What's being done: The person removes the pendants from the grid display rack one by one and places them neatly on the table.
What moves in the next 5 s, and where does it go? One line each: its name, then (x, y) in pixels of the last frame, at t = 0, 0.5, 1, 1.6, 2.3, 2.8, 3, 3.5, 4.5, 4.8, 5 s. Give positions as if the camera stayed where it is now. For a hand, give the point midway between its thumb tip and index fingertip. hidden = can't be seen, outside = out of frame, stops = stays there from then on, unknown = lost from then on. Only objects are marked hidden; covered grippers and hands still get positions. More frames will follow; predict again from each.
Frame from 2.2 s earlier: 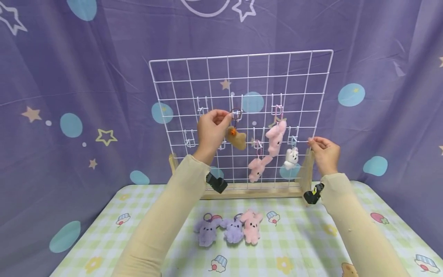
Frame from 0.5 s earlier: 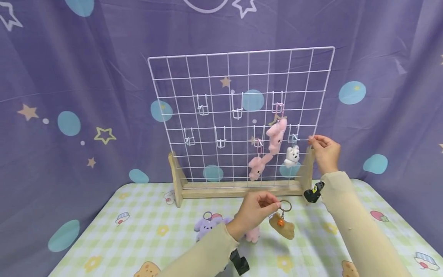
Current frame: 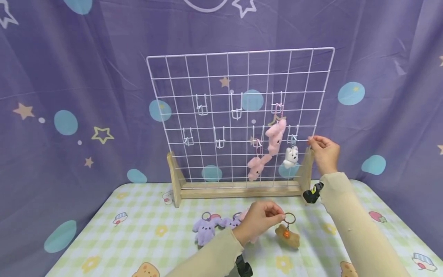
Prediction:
brown capybara plush keychain: (288, 237) (278, 233) (277, 232) (267, 224) stops
left hand: (279, 217) (271, 212) (269, 209) (258, 206) (251, 194) (250, 166) (250, 159) (250, 148) stops

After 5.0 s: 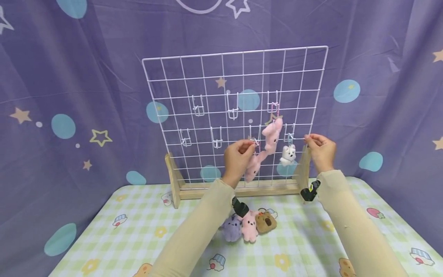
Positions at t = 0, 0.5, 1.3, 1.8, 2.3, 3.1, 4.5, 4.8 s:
pink bunny plush keychain: (253, 167) (253, 187) (234, 250) (240, 274) (239, 275) (220, 268) (229, 261) (229, 261)
left hand: (249, 145) (249, 164) (231, 231) (225, 263) (217, 258) (212, 238) (217, 221) (231, 213)

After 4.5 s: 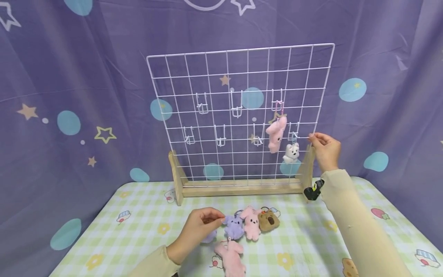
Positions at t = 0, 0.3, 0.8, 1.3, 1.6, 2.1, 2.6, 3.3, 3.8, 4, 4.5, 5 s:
pink bunny plush keychain: (276, 134) (276, 134) (276, 134) (276, 134) (276, 134) (276, 134) (277, 134) (280, 134) (289, 150) (293, 166) (289, 200) (285, 232)
left hand: (220, 219) (234, 211) (254, 182) (263, 144) (265, 123) (269, 109) (272, 110) (276, 100) (287, 116) (292, 130) (291, 170) (288, 208)

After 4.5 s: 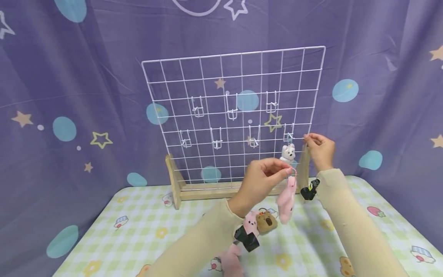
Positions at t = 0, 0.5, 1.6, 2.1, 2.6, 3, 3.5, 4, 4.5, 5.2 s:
pink bunny plush keychain: (286, 200) (282, 233) (265, 258) (262, 258) stops
left hand: (287, 170) (284, 208) (257, 231) (246, 229) (243, 223) (252, 206) (263, 183) (271, 154) (280, 146) (286, 140)

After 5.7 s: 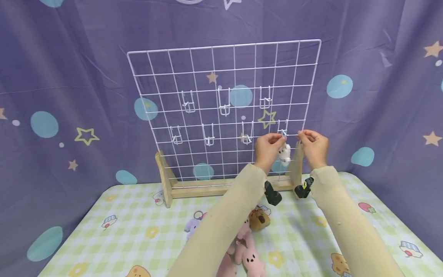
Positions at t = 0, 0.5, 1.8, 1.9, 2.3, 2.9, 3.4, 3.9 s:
white bear plush keychain: (284, 154) (284, 156) (283, 225) (280, 233) (276, 257) (276, 260) (273, 246) (267, 241)
left hand: (280, 137) (281, 139) (282, 207) (279, 216) (276, 238) (273, 239) (266, 227) (260, 223)

